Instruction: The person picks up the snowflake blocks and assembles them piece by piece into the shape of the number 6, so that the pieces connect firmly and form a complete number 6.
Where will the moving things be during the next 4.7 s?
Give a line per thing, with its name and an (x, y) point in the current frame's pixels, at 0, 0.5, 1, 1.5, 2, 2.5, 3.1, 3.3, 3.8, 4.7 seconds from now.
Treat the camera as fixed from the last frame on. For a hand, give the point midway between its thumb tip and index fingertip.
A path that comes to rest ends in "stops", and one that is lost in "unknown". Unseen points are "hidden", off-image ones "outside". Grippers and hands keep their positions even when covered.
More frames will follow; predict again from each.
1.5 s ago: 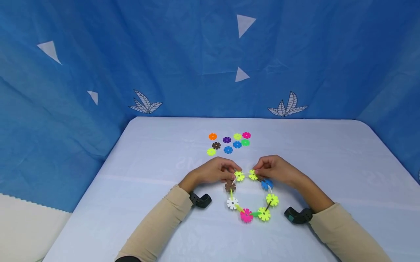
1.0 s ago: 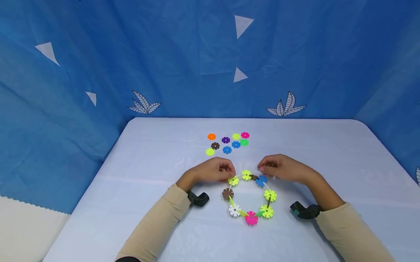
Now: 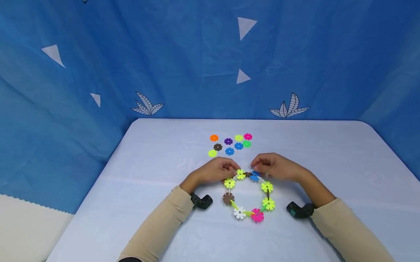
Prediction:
green snowflake block: (247, 144) (247, 144) (256, 155) (250, 168) (247, 172) stops
pink snowflake block: (248, 137) (248, 137) (248, 137) (248, 137) (248, 137) (248, 137) (248, 137) (248, 137) (248, 137) (252, 164)
right hand: (254, 168) (250, 144) (257, 156) (253, 169) (249, 173) (248, 174) (246, 171) (250, 161) (250, 136) (254, 163)

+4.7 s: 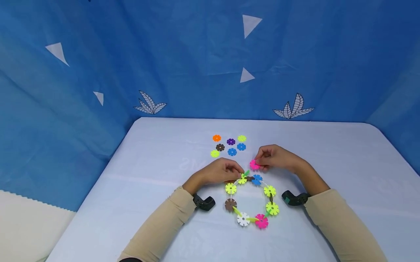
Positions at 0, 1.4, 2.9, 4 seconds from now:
green snowflake block: (247, 174) (243, 177) (241, 175) (238, 178)
pink snowflake block: (255, 165) (246, 170) (246, 170) (242, 172)
blue snowflake block: (241, 147) (241, 147) (247, 154) (245, 165)
right hand: (257, 164) (248, 168) (249, 155) (247, 166)

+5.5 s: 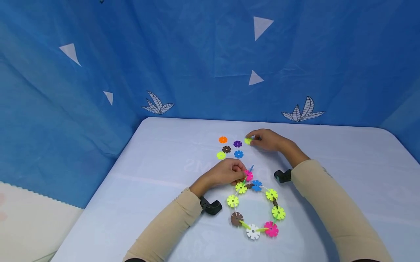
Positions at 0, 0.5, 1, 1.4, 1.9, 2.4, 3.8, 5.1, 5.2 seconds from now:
neon yellow snowflake block: (248, 141) (255, 152) (257, 160) (256, 163) (254, 165) (252, 166) stops
blue snowflake block: (238, 154) (238, 154) (238, 154) (238, 154) (238, 154) (238, 154) (242, 156) (257, 165) (257, 164)
right hand: (249, 141) (257, 151) (258, 159) (258, 161) (255, 163) (253, 165) (242, 158) (258, 167) (258, 167)

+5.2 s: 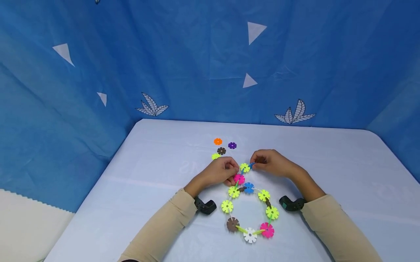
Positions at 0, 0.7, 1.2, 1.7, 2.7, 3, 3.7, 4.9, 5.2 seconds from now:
purple snowflake block: (232, 146) (232, 146) (232, 146) (232, 146) (233, 150) (238, 151) (258, 165) (251, 168) (251, 168)
right hand: (253, 168) (251, 169) (249, 170) (252, 158) (234, 150) (238, 154) (260, 164) (252, 167) (251, 167)

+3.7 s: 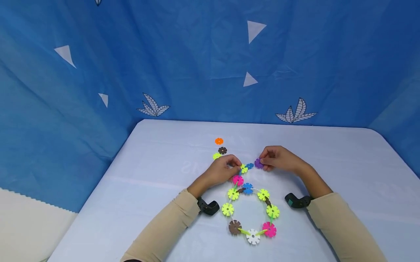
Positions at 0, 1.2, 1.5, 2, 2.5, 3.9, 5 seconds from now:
purple snowflake block: (259, 164) (253, 167) stops
brown snowflake block: (222, 151) (222, 151) (222, 151) (222, 151) (222, 151) (251, 155) (258, 170)
right hand: (261, 163) (253, 166) (252, 166) (251, 167) (238, 152) (253, 156) (261, 174)

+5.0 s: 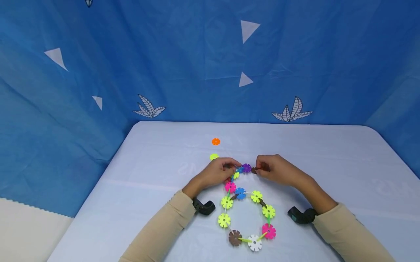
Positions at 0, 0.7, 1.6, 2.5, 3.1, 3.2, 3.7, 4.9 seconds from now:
orange snowflake block: (216, 142) (216, 142) (216, 142) (216, 142) (215, 142) (218, 143) (238, 147) (258, 168)
right hand: (258, 174) (256, 177) (252, 175) (239, 143) (217, 143) (217, 144) (239, 148) (261, 166)

